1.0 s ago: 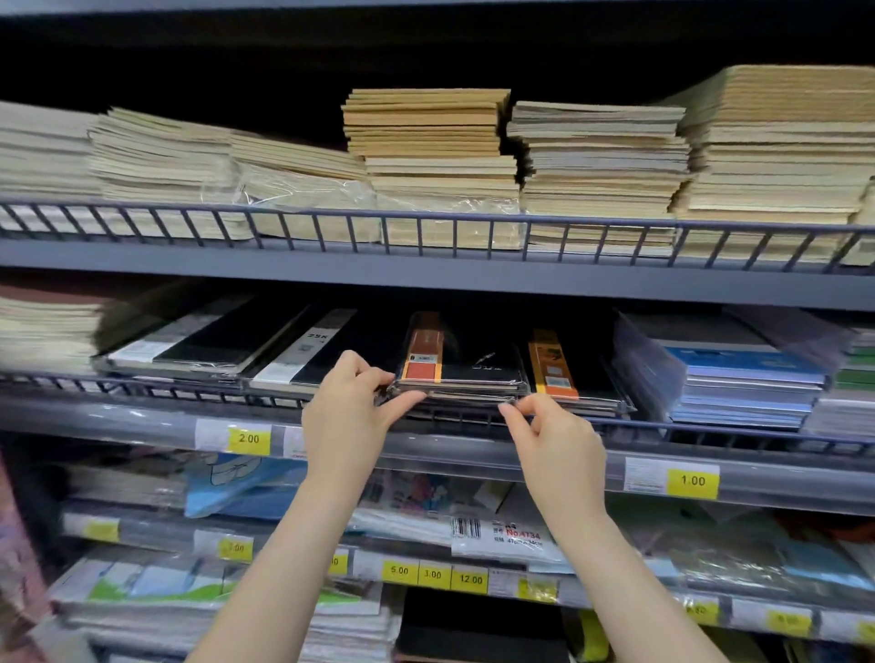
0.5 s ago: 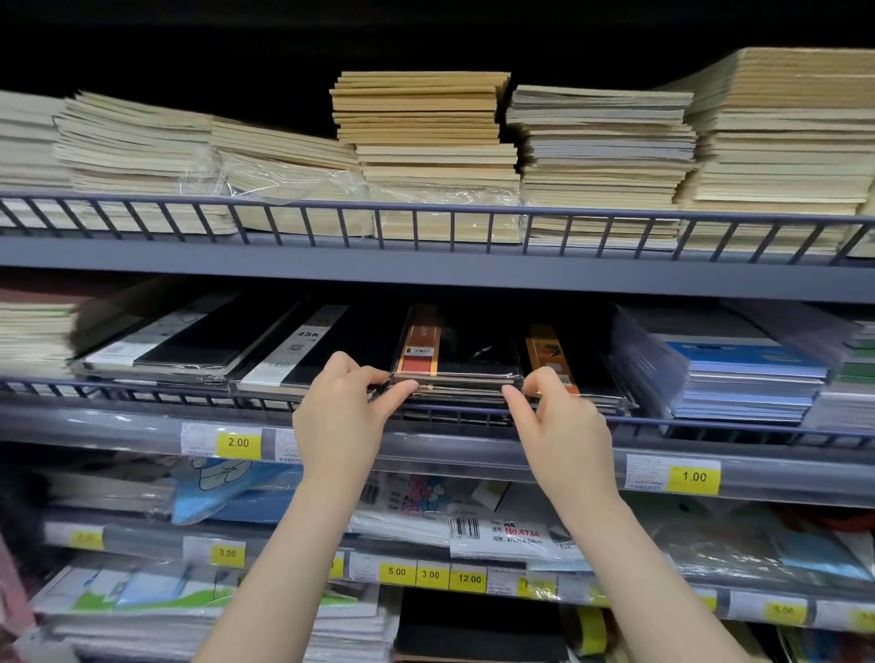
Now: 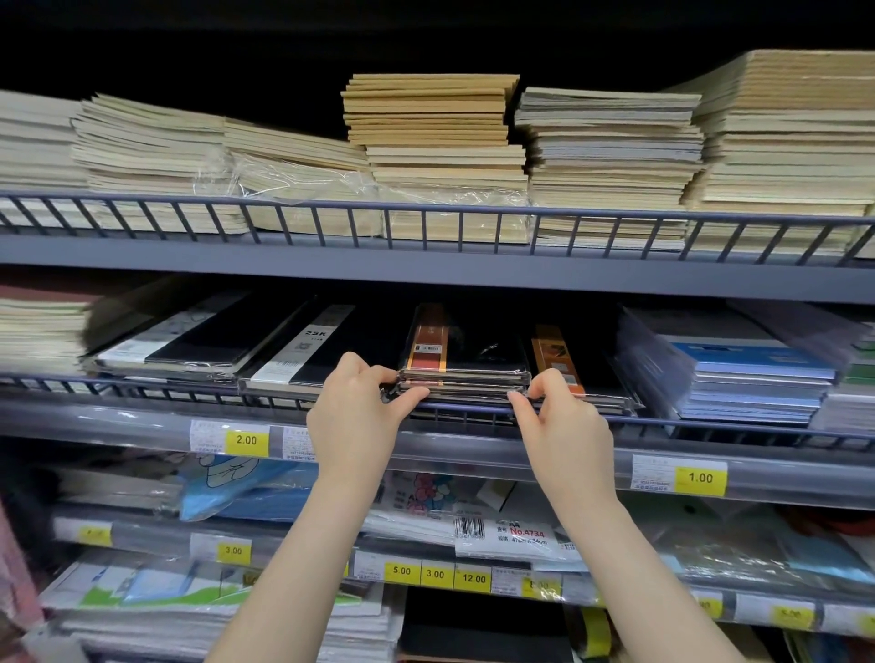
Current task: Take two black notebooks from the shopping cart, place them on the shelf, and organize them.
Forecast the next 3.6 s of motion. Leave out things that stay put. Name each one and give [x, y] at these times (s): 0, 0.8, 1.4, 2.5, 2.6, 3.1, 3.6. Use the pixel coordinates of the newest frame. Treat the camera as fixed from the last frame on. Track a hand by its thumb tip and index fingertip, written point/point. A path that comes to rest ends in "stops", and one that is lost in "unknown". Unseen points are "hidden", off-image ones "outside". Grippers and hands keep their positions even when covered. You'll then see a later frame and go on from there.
left hand: [424, 381]/[393, 373] [322, 440]/[298, 419] [236, 392]/[234, 364] [232, 367]/[228, 335] [153, 366]/[149, 335] [120, 363]/[118, 351] [124, 354]/[120, 355]
right hand: [512, 390]/[529, 402] [464, 446]/[483, 458] [345, 410]/[372, 419] [307, 395]/[319, 398] [258, 396]/[277, 402] [204, 366]/[238, 383] [212, 356]/[235, 373]

